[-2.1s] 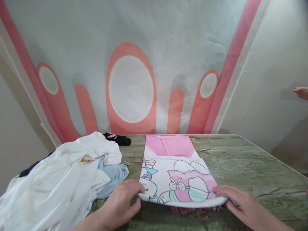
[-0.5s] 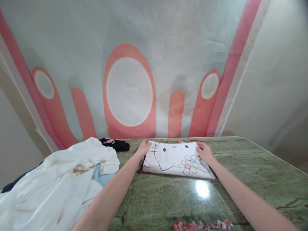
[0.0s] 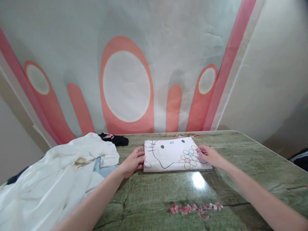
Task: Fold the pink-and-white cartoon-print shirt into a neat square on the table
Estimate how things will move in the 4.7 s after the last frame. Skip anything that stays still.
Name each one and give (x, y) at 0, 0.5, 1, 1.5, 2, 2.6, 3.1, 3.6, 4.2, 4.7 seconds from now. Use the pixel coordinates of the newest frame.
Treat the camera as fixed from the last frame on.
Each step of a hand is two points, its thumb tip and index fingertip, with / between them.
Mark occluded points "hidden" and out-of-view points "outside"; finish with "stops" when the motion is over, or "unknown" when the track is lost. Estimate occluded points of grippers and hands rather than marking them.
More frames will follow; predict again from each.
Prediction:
pink-and-white cartoon-print shirt: (173, 155) (173, 156) (173, 156) (173, 157) (171, 158) (172, 158) (172, 157) (172, 156) (171, 153) (170, 149)
left hand: (147, 156)/(145, 148) (145, 164)/(142, 156) (145, 172)/(150, 159) (147, 168)/(147, 159) (160, 178)/(163, 165) (167, 190)/(167, 171) (154, 172)/(154, 159) (145, 161)/(146, 152) (151, 141)/(150, 140) (151, 131)/(152, 130)
right hand: (197, 154)/(197, 149) (201, 158)/(200, 154) (201, 157)/(201, 154) (202, 156)/(200, 153) (191, 165)/(187, 156) (184, 183)/(177, 167) (198, 159)/(194, 157) (203, 154)/(200, 151) (187, 143)/(188, 142) (186, 134)/(188, 135)

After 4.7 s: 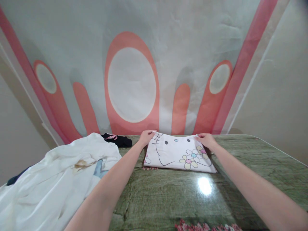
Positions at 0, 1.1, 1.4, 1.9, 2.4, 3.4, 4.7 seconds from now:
pink-and-white cartoon-print shirt: (177, 153) (187, 201) (184, 191) (182, 185) (183, 183) (181, 185) (184, 188)
left hand: (156, 133)/(157, 132) (141, 228)/(154, 206) (152, 153)/(155, 145) (155, 143)/(154, 142) (158, 141)/(159, 137) (176, 172)/(175, 173) (155, 159)/(153, 156)

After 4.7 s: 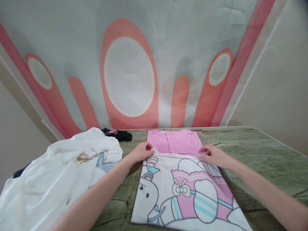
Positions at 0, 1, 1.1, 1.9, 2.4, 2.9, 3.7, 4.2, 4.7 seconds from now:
pink-and-white cartoon-print shirt: (182, 177) (182, 162) (183, 162) (183, 163) (184, 163) (186, 164) (187, 168) (186, 168) (185, 167)
left hand: (154, 152)/(152, 149) (155, 157)/(150, 151) (154, 162)/(150, 154) (154, 172)/(156, 161) (156, 179)/(160, 167) (154, 183)/(159, 170) (153, 202)/(162, 186) (151, 197)/(158, 182) (168, 178)/(167, 165)
right hand: (200, 154)/(200, 151) (213, 153)/(214, 149) (217, 160)/(216, 156) (224, 175)/(222, 173) (225, 176)/(221, 178) (233, 179)/(227, 178) (237, 194)/(225, 182) (236, 193)/(232, 189) (218, 170)/(215, 160)

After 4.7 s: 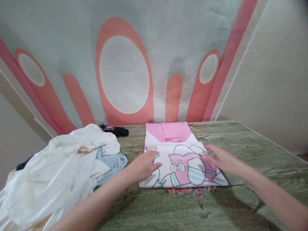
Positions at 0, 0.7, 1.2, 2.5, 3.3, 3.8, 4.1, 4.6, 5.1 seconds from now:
left hand: (161, 164)/(160, 155) (176, 162)/(175, 151) (181, 180)/(181, 161) (172, 179)/(172, 161) (162, 163)/(158, 150) (151, 151)/(147, 141) (150, 149)/(146, 140) (150, 146)/(147, 138) (151, 148)/(152, 142)
right hand: (204, 157)/(202, 150) (186, 152)/(185, 142) (188, 170)/(184, 154) (191, 164)/(188, 149) (197, 156)/(195, 144) (203, 142)/(202, 138) (201, 146)/(201, 139) (199, 145)/(198, 139) (201, 145)/(200, 139)

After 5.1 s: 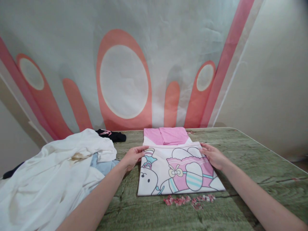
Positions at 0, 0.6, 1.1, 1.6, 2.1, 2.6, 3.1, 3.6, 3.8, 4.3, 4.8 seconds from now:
left hand: (149, 155)/(149, 148) (146, 157)/(148, 149) (147, 155)/(148, 145) (193, 157)/(194, 140) (188, 153)/(185, 151) (184, 153)/(180, 146) (181, 153)/(180, 144) (153, 146)/(151, 145) (148, 150)/(146, 148) (146, 150)/(146, 147) (145, 150)/(148, 147)
right hand: (199, 151)/(198, 145) (199, 152)/(198, 147) (195, 150)/(196, 144) (195, 149)/(195, 141) (197, 147)/(198, 142) (196, 149)/(196, 144) (187, 158)/(186, 148) (188, 159)/(187, 148) (186, 160)/(184, 148) stops

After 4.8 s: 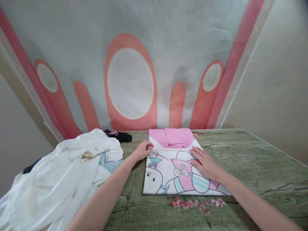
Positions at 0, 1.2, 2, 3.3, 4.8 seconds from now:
left hand: (150, 150)/(153, 147) (166, 155)/(165, 151) (176, 154)/(180, 152) (158, 188)/(162, 168) (142, 195)/(155, 186)
right hand: (192, 162)/(189, 151) (178, 207)/(167, 179) (185, 178)/(176, 167) (194, 173)/(189, 157) (236, 197)/(216, 177)

